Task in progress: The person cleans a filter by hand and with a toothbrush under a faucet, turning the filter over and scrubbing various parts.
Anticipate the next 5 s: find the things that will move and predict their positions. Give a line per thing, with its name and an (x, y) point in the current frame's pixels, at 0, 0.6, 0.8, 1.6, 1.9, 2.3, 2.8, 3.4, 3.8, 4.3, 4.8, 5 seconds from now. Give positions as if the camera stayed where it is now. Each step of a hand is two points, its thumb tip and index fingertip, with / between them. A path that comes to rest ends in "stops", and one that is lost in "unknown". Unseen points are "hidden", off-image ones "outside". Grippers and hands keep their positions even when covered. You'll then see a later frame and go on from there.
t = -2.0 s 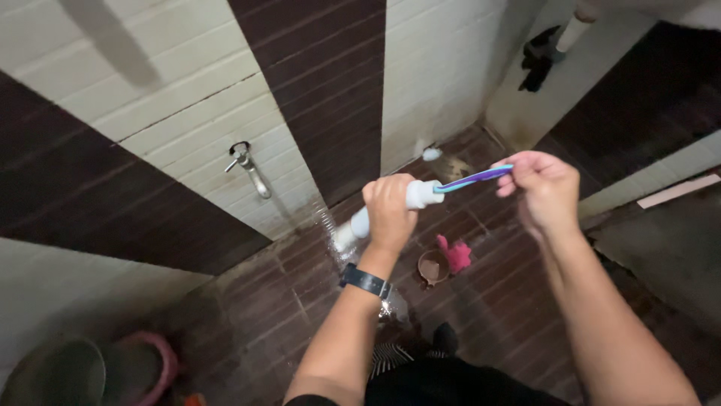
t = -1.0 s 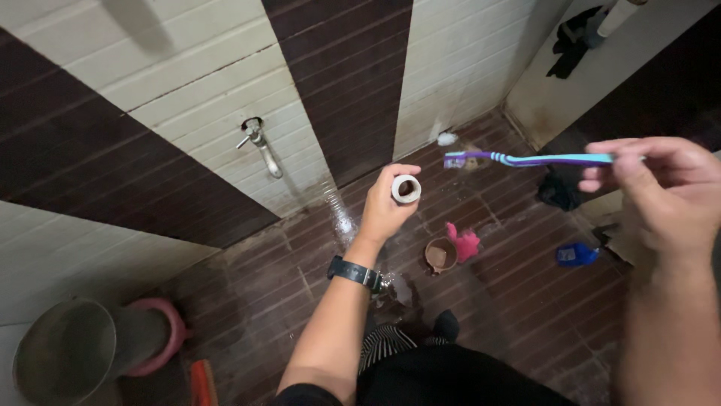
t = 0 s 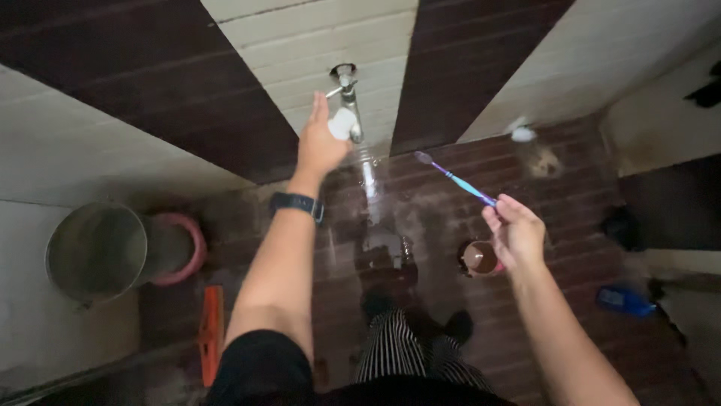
white corrugated plastic pipe: (341, 124) (327, 182) (349, 219) (295, 203) (296, 203) (306, 198) (319, 198) (341, 199) (335, 200) (334, 197) (357, 191) (359, 190)
purple and teal toothbrush: (464, 185) (408, 176) (381, 183) (349, 165) (348, 167) (350, 178) (353, 190) (356, 203) (351, 188) (349, 187) (371, 183) (369, 176)
left hand: (345, 142)/(319, 93) (345, 138)/(340, 134) (360, 168)/(371, 183) (344, 173)/(346, 178) (343, 169)/(342, 176) (353, 165)/(350, 172) (359, 175)/(361, 176) (357, 179)/(361, 185) (350, 174)/(354, 178) (345, 171)/(350, 176) (356, 162)/(363, 167) (355, 160)/(363, 160)
right hand: (503, 204)/(501, 199) (429, 197)/(431, 191) (399, 207)/(399, 201) (359, 156)/(366, 158) (374, 159)/(374, 153) (372, 156)/(370, 157) (390, 158)/(382, 165) (374, 153)/(377, 147) (352, 160)/(355, 147) (351, 159)/(354, 147) (374, 157)/(367, 159) (379, 156)/(371, 164)

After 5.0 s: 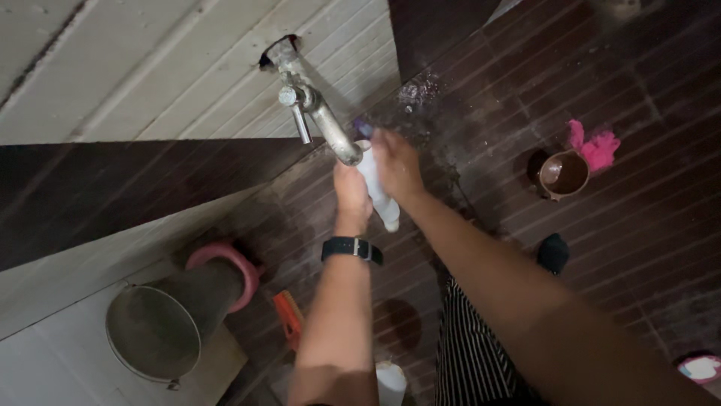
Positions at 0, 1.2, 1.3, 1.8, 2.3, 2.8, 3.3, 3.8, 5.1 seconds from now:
white corrugated plastic pipe: (375, 185) (359, 148) (359, 150) (360, 144) (347, 129) (340, 133) (339, 134) (360, 132) (359, 139)
purple and teal toothbrush: (381, 164) (482, 164) (483, 153) (513, 159) (378, 149) (369, 142) (367, 146) (424, 135) (422, 134)
left hand: (354, 151)/(365, 145) (374, 152)/(357, 131) (371, 148)/(356, 132) (372, 142)/(361, 132) (350, 141)/(333, 123) (343, 135)/(323, 118) (339, 144)/(321, 125) (355, 138)/(338, 122) (354, 145)/(340, 132)
right hand: (382, 135)/(376, 145) (470, 158)/(471, 142) (464, 149)/(468, 130) (486, 151)/(485, 155) (373, 165)/(386, 123) (364, 137)/(361, 111) (369, 142)/(369, 113) (384, 135)/(388, 112) (389, 137)/(384, 119)

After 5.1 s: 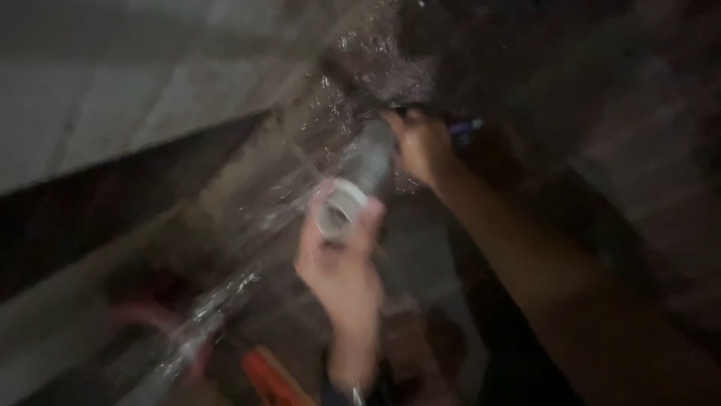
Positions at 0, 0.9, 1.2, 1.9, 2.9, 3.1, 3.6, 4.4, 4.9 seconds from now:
white corrugated plastic pipe: (360, 171) (301, 217) (280, 239) (306, 252) (443, 333) (550, 385) outside hidden hidden
purple and teal toothbrush: (448, 129) (494, 156) (513, 168) outside outside outside hidden hidden hidden
left hand: (369, 213)/(336, 191) (295, 226)/(265, 203) (293, 253)/(265, 224) (338, 252)/(277, 220) (508, 332)/(436, 307) (635, 381)/(547, 351) unknown
right hand: (396, 142)/(383, 117) (473, 192)/(479, 180) (504, 179)/(499, 156) outside outside outside unknown

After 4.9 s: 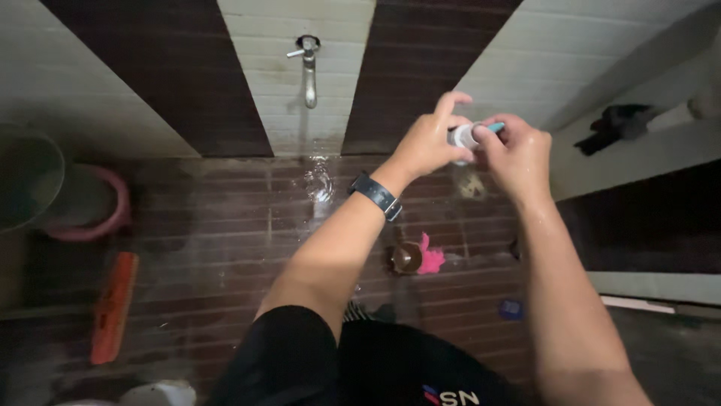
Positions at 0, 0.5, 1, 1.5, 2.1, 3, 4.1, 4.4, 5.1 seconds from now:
white corrugated plastic pipe: (463, 138) (439, 146) (468, 116) (480, 122) (505, 116) (517, 131) (555, 126) (537, 114) (468, 126)
purple and teal toothbrush: (484, 131) (606, 85) (521, 114) (509, 139) (554, 138) (558, 143) (574, 124) (579, 115) (579, 155)
left hand: (473, 158)/(469, 98) (421, 169)/(419, 147) (457, 156)/(458, 106) (475, 157)/(478, 104) (448, 160)/(441, 140) (465, 153)/(465, 146) (497, 147)/(494, 142) (502, 154)/(498, 134) (459, 145)/(463, 108)
right hand: (483, 130)/(486, 126) outside/(705, 38) (500, 84)/(521, 59) (497, 107)/(522, 87) (567, 90)/(593, 71) (553, 113)/(574, 94) (624, 102)/(620, 85) (573, 91)/(591, 66) (549, 135)/(561, 104)

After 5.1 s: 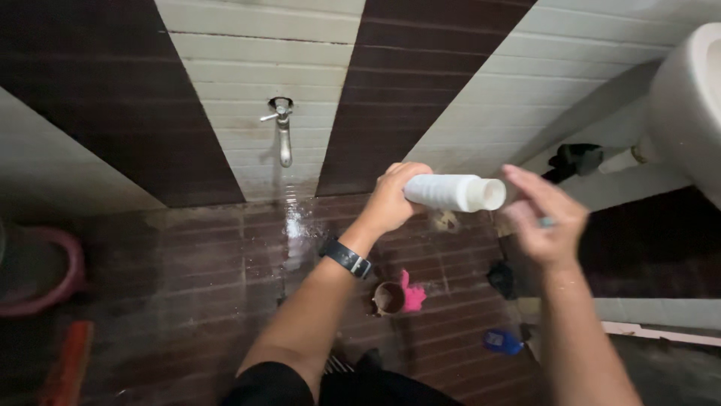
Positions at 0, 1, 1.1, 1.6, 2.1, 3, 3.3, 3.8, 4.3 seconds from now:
white corrugated plastic pipe: (437, 191) (438, 215) (443, 219) (438, 223) (426, 223) (417, 182) (431, 208) (407, 187) (481, 194)
purple and teal toothbrush: (541, 221) (508, 223) (528, 226) (529, 231) (510, 247) (470, 279) (492, 279) (469, 267) hidden
left hand: (431, 207)/(431, 175) (431, 230)/(444, 196) (451, 239)/(455, 201) (439, 228)/(447, 212) (434, 217)/(447, 217) (450, 185)/(438, 180) (457, 212)/(459, 200) (454, 237)/(424, 178) (428, 224)/(452, 184)
right hand: (512, 205)/(518, 174) (518, 225)/(518, 216) (520, 227)/(524, 224) (560, 236)/(562, 240) (498, 277)/(490, 266) (470, 291)/(476, 274) (482, 278)/(489, 273) (464, 275)/(475, 259) (546, 287)/(531, 272)

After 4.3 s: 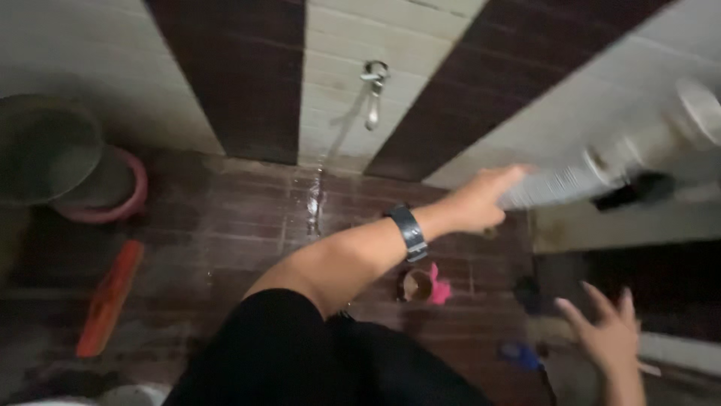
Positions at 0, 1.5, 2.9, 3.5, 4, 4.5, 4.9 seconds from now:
white corrugated plastic pipe: (575, 180) (558, 219) (678, 137) (476, 143) (475, 202) (460, 219) (440, 219)
purple and teal toothbrush: hidden (507, 133) hidden (528, 226) (526, 268) (541, 296) (488, 293)
left hand: (502, 203)/(545, 163) (541, 205)/(570, 184) (590, 163)/(638, 115) (508, 152)/(504, 155) (473, 174)/(502, 202) (460, 191)/(485, 217) (454, 198)/(460, 216)
right hand: (609, 294)/(590, 277) (515, 166)/(476, 143) (543, 194)/(553, 186) (534, 238)/(539, 224) (525, 287)/(537, 267) (561, 325)/(574, 311) (480, 322)/(508, 317)

